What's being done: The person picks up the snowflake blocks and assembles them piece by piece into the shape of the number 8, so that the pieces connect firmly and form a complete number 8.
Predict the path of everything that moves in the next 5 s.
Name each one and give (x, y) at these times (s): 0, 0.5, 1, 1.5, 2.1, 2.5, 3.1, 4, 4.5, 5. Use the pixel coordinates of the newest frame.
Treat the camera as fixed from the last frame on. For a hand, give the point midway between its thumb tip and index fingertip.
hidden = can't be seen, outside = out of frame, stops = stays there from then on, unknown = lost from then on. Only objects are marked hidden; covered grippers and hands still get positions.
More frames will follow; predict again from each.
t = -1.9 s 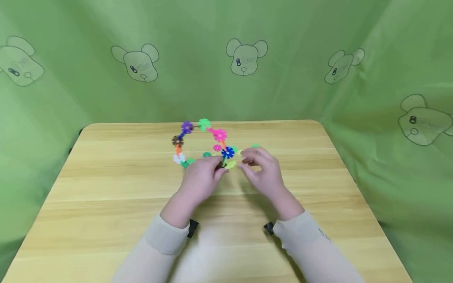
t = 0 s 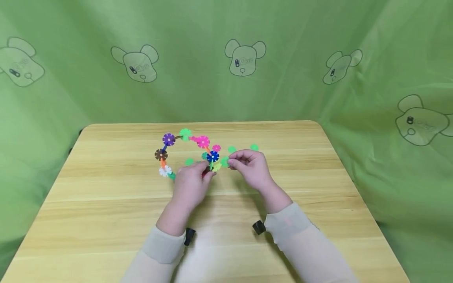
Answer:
multicolored snowflake block ring assembly: (188, 159) (184, 150) (167, 151) (172, 158) (173, 160) (171, 161) (150, 155) (159, 159) (162, 161) (165, 161)
light green snowflake block: (226, 162) (221, 156) (194, 151) (210, 150) (210, 152) (209, 151) (188, 139) (196, 144) (196, 145) (199, 146)
light green snowflake block: (213, 168) (213, 168) (213, 168) (220, 151) (219, 154) (218, 155) (195, 138) (203, 144) (204, 145) (207, 147)
dark blue snowflake block: hidden hidden (193, 169) (193, 169) (193, 169) (193, 169) (193, 169) (202, 174) (207, 176) (210, 173)
left hand: (225, 169) (219, 163) (205, 152) (216, 159) (217, 160) (216, 160) (200, 147) (207, 152) (211, 153) (206, 157)
right hand: (240, 159) (236, 153) (224, 169) (234, 152) (234, 151) (230, 152) (218, 157) (215, 175) (218, 177) (219, 175)

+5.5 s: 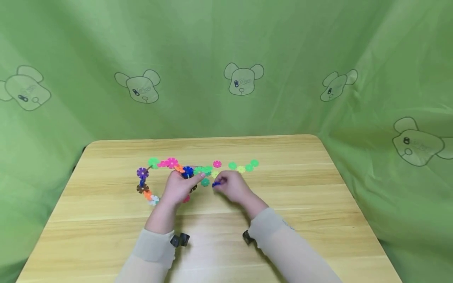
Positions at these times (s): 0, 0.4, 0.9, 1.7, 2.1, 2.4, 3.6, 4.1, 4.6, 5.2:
multicolored snowflake block ring assembly: (166, 182) (169, 182) (169, 183) (152, 178) (154, 178) (156, 179) (171, 183) (176, 188) (174, 190) (180, 192)
light green snowflake block: (199, 170) (202, 171) (202, 174) (186, 162) (188, 163) (190, 164) hidden hidden hidden hidden
light green snowflake block: (207, 169) (210, 171) (211, 173) (194, 161) (196, 161) (198, 163) hidden hidden hidden hidden
dark blue snowflake block: (216, 184) (222, 168) (220, 170) (203, 157) (206, 158) (207, 159) (214, 163) (217, 162) (221, 167) (223, 170)
light green snowflake block: (190, 179) (190, 179) (190, 179) (190, 179) (193, 180) (205, 176) (227, 165) (226, 164) (229, 167) hidden
left hand: (207, 179) (210, 180) (211, 181) (197, 166) (199, 168) (201, 170) (215, 176) (219, 176) (220, 179) (224, 185)
right hand: (226, 185) (236, 166) (233, 168) (207, 175) (204, 179) (217, 172) (242, 165) (242, 166) (241, 169) (237, 173)

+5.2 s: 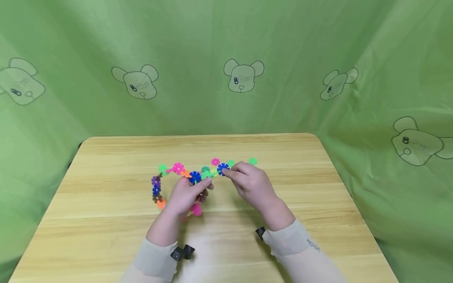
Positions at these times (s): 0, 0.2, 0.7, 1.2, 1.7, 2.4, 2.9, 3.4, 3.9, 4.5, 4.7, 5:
multicolored snowflake block ring assembly: (178, 190) (191, 197) (198, 203) (191, 203) (189, 203) (188, 203) (192, 197) (198, 195) (194, 187) (194, 189) stops
dark blue snowflake block: (223, 169) (228, 167) (230, 170) (223, 173) (220, 176) (219, 177) (191, 156) (194, 158) (208, 162) (209, 165) (210, 167) (211, 169)
light green snowflake block: hidden hidden hidden (231, 172) (227, 175) (224, 176) (198, 151) (202, 151) (219, 160) (220, 164) (222, 167) (222, 170)
teal snowflake block: (204, 180) (204, 180) (204, 180) (204, 180) (204, 180) (204, 180) (204, 180) (217, 171) (234, 159) (232, 163) (233, 163) (231, 167)
left hand: (223, 183) (221, 187) (236, 164) (233, 172) (231, 175) (230, 175) (201, 155) (209, 153) (225, 161) (227, 163) (228, 165) (230, 167)
right hand: (236, 171) (240, 170) (243, 172) (243, 174) (242, 176) (239, 175) (216, 176) (221, 181) (247, 157) (245, 161) (247, 161) (245, 164)

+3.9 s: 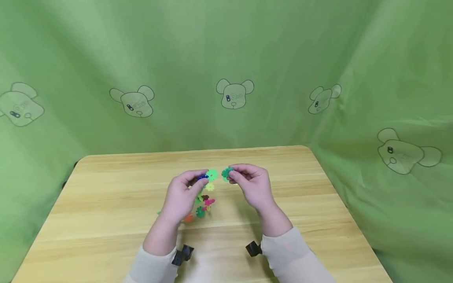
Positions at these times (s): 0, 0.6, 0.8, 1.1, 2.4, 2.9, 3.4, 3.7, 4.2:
multicolored snowflake block ring assembly: (189, 203) (189, 205) (189, 207) (190, 207) (198, 222) (203, 224) (205, 225) (205, 227) (202, 235)
dark blue snowflake block: (202, 177) (204, 179) (205, 181) (206, 183) (183, 184) hidden hidden hidden hidden
light green snowflake block: (212, 175) (213, 178) (215, 180) (216, 183) hidden hidden hidden hidden hidden
teal snowflake block: (227, 173) (225, 177) (226, 177) (225, 181) (200, 173) (204, 177) (204, 178) (205, 178) (206, 183)
yellow snowflake block: (210, 187) (210, 187) hidden hidden (214, 188) (220, 176) (217, 179) (214, 180) (213, 184)
left hand: (219, 175) (221, 178) (222, 179) (224, 181) (209, 175) (214, 178) (214, 178) (214, 179) (216, 183)
right hand: (240, 171) (239, 175) (240, 174) (238, 178) (224, 187) (233, 177) (230, 178) (229, 181) (227, 183)

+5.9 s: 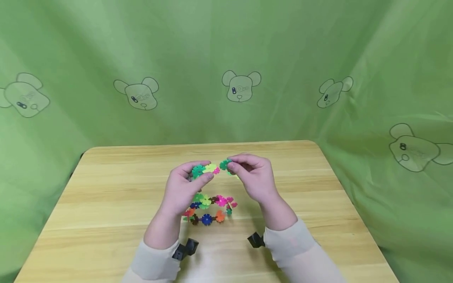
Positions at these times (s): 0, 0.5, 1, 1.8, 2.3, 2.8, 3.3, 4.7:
multicolored snowflake block ring assembly: (208, 207) (208, 208) (209, 209) (209, 212) (215, 218) (217, 218) (219, 218) (214, 215)
teal snowflake block: (198, 171) (201, 175) (200, 175) (200, 174) (188, 178) hidden hidden hidden
yellow snowflake block: (210, 167) (213, 173) (212, 174) (201, 171) (194, 169) hidden hidden hidden
teal snowflake block: (225, 165) (223, 169) (223, 170) (220, 170) (202, 162) (207, 166) (206, 167) (202, 165)
pink snowflake block: (217, 171) hidden hidden hidden (215, 171) (217, 181) (227, 182) (213, 165)
left hand: (223, 169) (227, 173) (226, 174) (226, 168) (207, 164) (213, 168) stops
right hand: (240, 163) (236, 168) (235, 169) (235, 166) (225, 170) (227, 180) (236, 180) (249, 154)

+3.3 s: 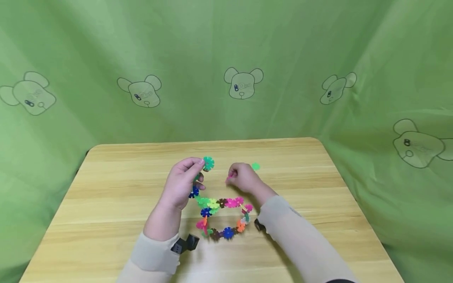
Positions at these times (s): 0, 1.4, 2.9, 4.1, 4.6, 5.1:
multicolored snowflake block ring assembly: (221, 213) (216, 210) (219, 212) (216, 206) (216, 202) (216, 202)
teal snowflake block: (208, 164) (204, 162) (204, 165) (201, 164) (193, 162) (189, 161)
pink snowflake block: (229, 179) (215, 161) (216, 166) (213, 162) (205, 159) (199, 155)
light green snowflake block: (256, 166) hidden (233, 165) (224, 159) (216, 155) (210, 152)
light green snowflake block: (250, 171) (250, 171) (250, 171) (250, 171) (250, 171) (229, 157)
left hand: (217, 164) (215, 162) (227, 168) (227, 164) (221, 159) (216, 155)
right hand: (238, 177) (251, 151) (247, 165) (261, 150) (260, 170) (243, 156)

